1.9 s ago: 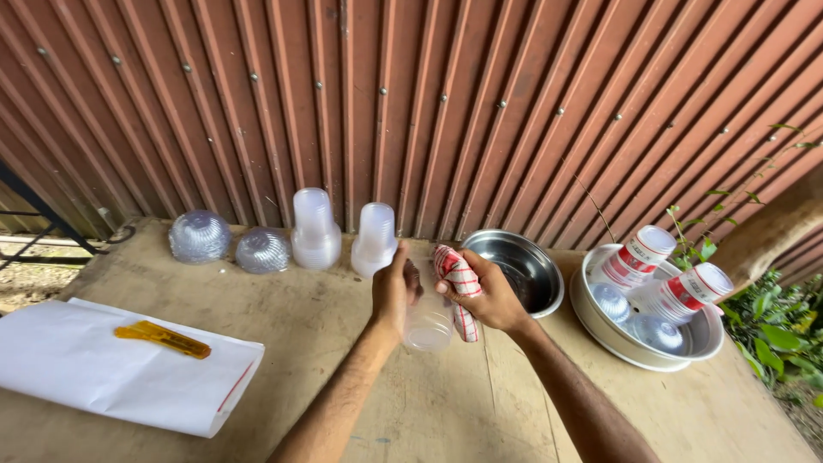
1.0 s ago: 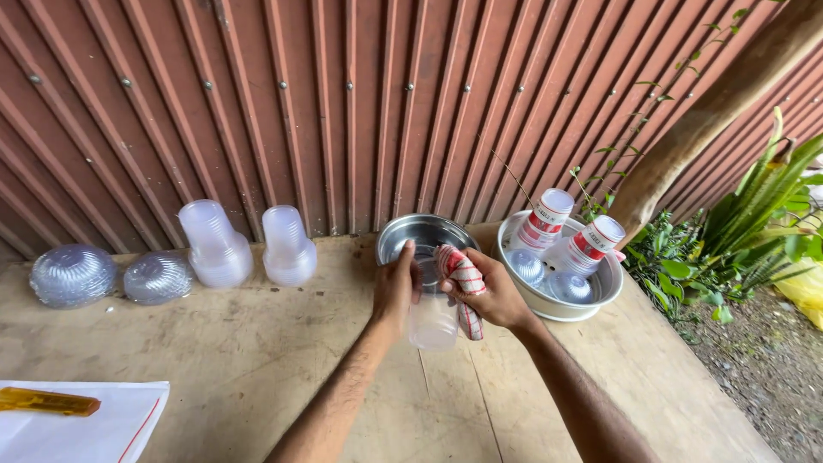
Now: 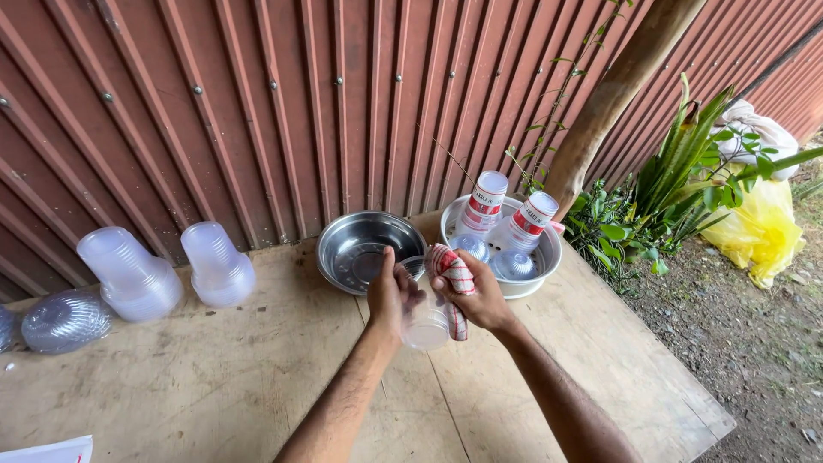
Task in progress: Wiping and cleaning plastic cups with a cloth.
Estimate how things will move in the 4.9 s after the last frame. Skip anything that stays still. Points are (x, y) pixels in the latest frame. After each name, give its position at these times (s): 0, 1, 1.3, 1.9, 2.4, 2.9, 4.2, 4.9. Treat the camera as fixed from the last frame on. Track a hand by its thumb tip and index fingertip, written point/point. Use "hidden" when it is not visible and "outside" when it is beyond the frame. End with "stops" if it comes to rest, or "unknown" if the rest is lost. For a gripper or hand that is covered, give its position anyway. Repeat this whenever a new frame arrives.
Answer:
clear plastic cup: (422, 304) (446, 300) (460, 321) (469, 281) (415, 252) (366, 278) (216, 333) (165, 341)
red and white checked cloth: (454, 280) (480, 280) (483, 288) (486, 296) (455, 282) (420, 290) (288, 339) (261, 350)
left hand: (391, 245)/(407, 283) (402, 255)/(425, 289) (450, 265)/(451, 298) (428, 253)/(447, 274) (430, 265)/(426, 254) (401, 292)/(409, 270) (230, 339)/(258, 317) (170, 341)/(207, 319)
right hand: (433, 280)/(439, 272) (467, 276)/(469, 280) (465, 287)/(468, 289) (484, 255)/(467, 268) (475, 254)/(453, 255) (421, 264)/(405, 276) (260, 309)/(272, 328) (232, 322)/(236, 317)

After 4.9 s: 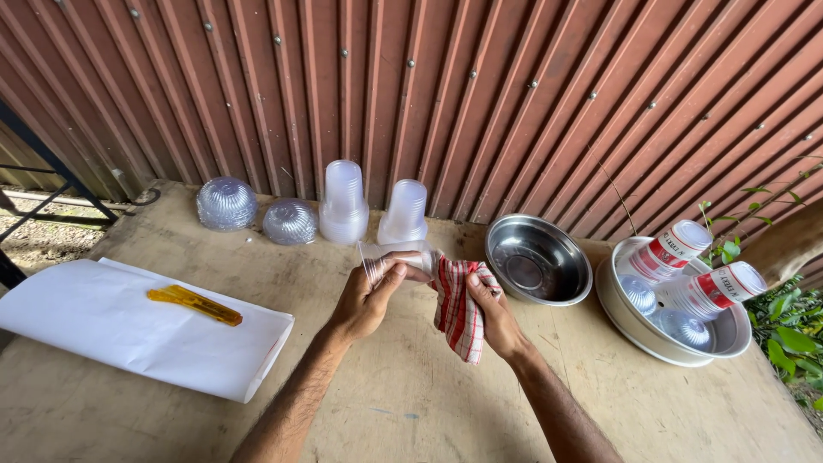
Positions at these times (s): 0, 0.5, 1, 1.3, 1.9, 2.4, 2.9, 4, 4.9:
clear plastic cup: (397, 265) (383, 270) (379, 260) (378, 263) (384, 282) (400, 304) hidden hidden (422, 268)
red and white checked cloth: (460, 304) (446, 288) (408, 276) (401, 264) (395, 277) (406, 288) (383, 292) (387, 294) (445, 286)
left hand: (405, 266)/(427, 260) (388, 273)/(412, 264) (396, 259)/(425, 276) (410, 288)/(412, 316) (432, 340)/(414, 298) (427, 379)/(413, 333) (407, 349)/(405, 305) (407, 359)/(415, 305) (371, 263)/(420, 223)
right hand: (454, 270)/(441, 267) (438, 248)/(432, 254) (394, 298)/(406, 241) (388, 279)/(383, 241) (374, 268)/(370, 267) (374, 260)/(386, 291) (371, 314)/(359, 257) (368, 315)/(366, 262) (472, 250)/(427, 229)

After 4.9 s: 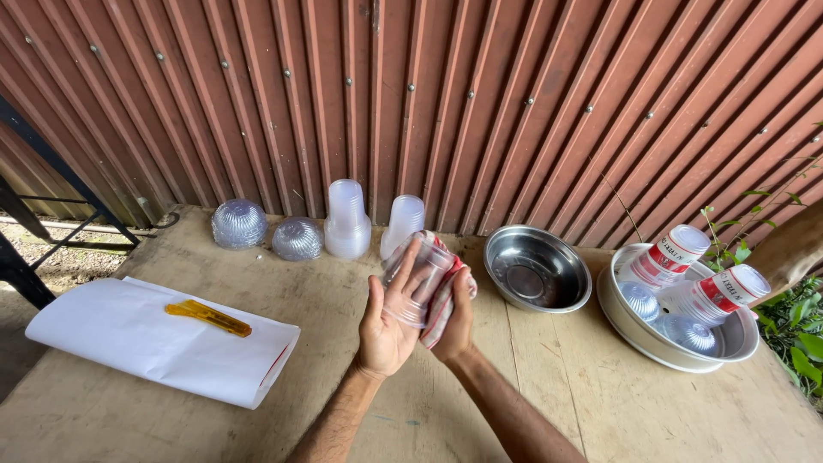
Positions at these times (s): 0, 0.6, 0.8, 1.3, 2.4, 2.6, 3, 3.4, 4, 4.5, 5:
clear plastic cup: (418, 280) (421, 299) (411, 288) (400, 282) (408, 288) (408, 285) (395, 221) (421, 229) (438, 249) (410, 265) (408, 264)
red and white checked cloth: (444, 298) (451, 289) (449, 287) (437, 279) (453, 273) (458, 264) (442, 262) (435, 252) (439, 258) (413, 279) (412, 287)
left hand: (369, 277)/(417, 237) (387, 278)/(436, 266) (406, 281)/(436, 261) (417, 278)/(434, 255) (431, 319)/(398, 246) (423, 308)/(400, 256) (396, 227)/(393, 231) (432, 244)/(426, 236) (447, 270)/(444, 257) (407, 233)/(399, 224) (393, 252)/(393, 218)
right hand: (469, 262)/(426, 243) (465, 268)/(425, 260) (458, 266)/(430, 242) (436, 265)/(413, 244) (429, 260)/(435, 254) (441, 249)/(443, 239) (470, 224)/(433, 231) (415, 277)/(409, 268) (423, 299)/(423, 293) (393, 316)/(391, 294) (412, 293)/(404, 285)

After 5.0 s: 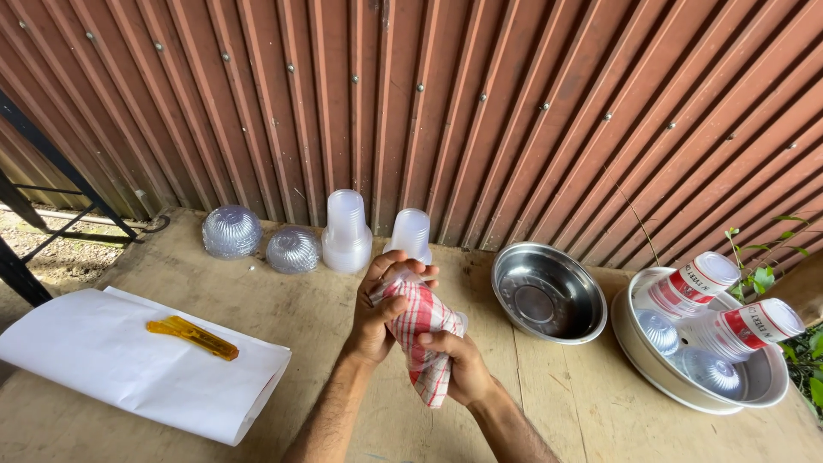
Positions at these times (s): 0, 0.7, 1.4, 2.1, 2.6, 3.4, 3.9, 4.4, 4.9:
left hand: (405, 301)/(406, 257) (405, 270)/(414, 278) (365, 262)/(407, 264) (401, 269)/(415, 286) (392, 274)/(420, 285) (403, 272)/(396, 299) (408, 287)/(419, 290) (406, 266)/(402, 304) (412, 275)/(402, 300)
right hand: (422, 339)/(413, 327) (400, 342)/(397, 301) (409, 344)/(407, 336) (399, 347)/(400, 296) (415, 343)/(423, 338) (406, 352)/(389, 315) (418, 351)/(418, 327) (411, 359)/(397, 337) (415, 350)/(407, 322)

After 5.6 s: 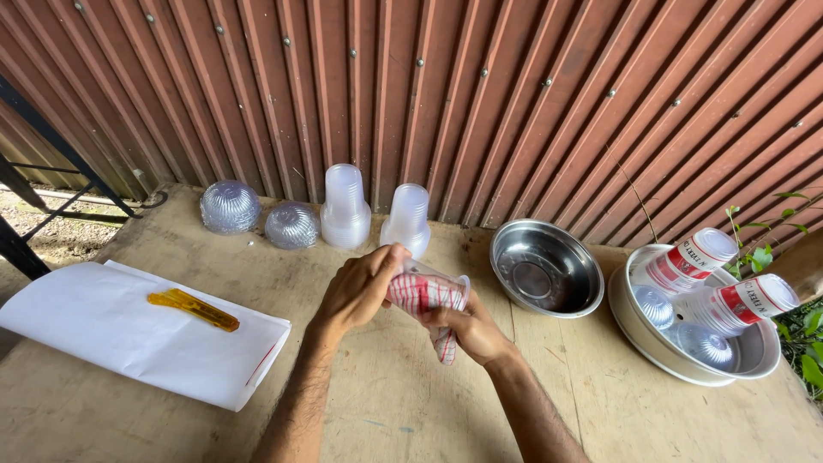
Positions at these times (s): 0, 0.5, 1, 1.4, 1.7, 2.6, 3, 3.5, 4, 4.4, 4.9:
clear plastic cup: (428, 292) (422, 297) (423, 293) (426, 289) (425, 292) (342, 234) (371, 251) (429, 279) (493, 292) (547, 286) (637, 303)
red and white checked cloth: (427, 300) (418, 305) (423, 303) (423, 296) (424, 300) (432, 286) (406, 279) (459, 260) (524, 274) (593, 307) (693, 311)
left hand: (403, 245)/(406, 273) (395, 249)/(393, 281) (398, 253)/(411, 247) (404, 245)/(390, 281) (404, 254)/(402, 264) (325, 236)/(289, 185) (396, 255)/(369, 214) (441, 272)/(444, 249) (510, 285)/(502, 264) (565, 275)/(553, 261) (664, 299)/(650, 289)
right hand: (425, 317)/(414, 281) (408, 332)/(398, 285) (421, 323)/(413, 282) (415, 318)/(402, 282) (418, 322)/(413, 276) (444, 267)/(436, 243) (399, 302)/(405, 251) (440, 282)/(454, 227) (524, 300)/(524, 261) (565, 355)/(584, 299) (674, 346)/(697, 302)

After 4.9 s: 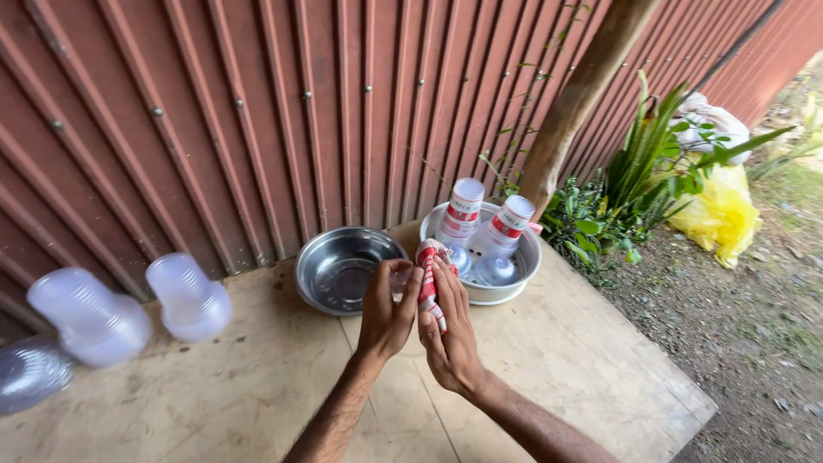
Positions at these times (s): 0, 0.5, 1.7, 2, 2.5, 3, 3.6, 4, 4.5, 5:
clear plastic cup: (404, 286) (493, 332) (519, 330) (505, 337) (430, 329) (385, 339) (367, 325) (351, 319) (318, 332) (276, 366)
red and white checked cloth: (431, 277) (507, 276) (561, 310) (545, 319) (458, 314) (415, 324) (399, 319) (384, 310) (347, 308) (292, 337)
left hand: (417, 273)/(411, 267) (523, 317)/(501, 290) (532, 301)/(506, 284) (517, 307)/(500, 293) (430, 293)/(412, 287) (383, 303)/(373, 304) (344, 293)/(348, 289) (363, 309)/(336, 284) (337, 328)/(303, 300) (280, 351)/(262, 319)
right hand: (427, 315)/(433, 266) (536, 289)/(489, 261) (567, 335)/(559, 289) (564, 326)/(535, 283) (471, 319)/(453, 292) (414, 329)/(407, 286) (391, 336)/(406, 285) (373, 336)/(390, 279) (346, 326)/(341, 281) (292, 352)/(280, 304)

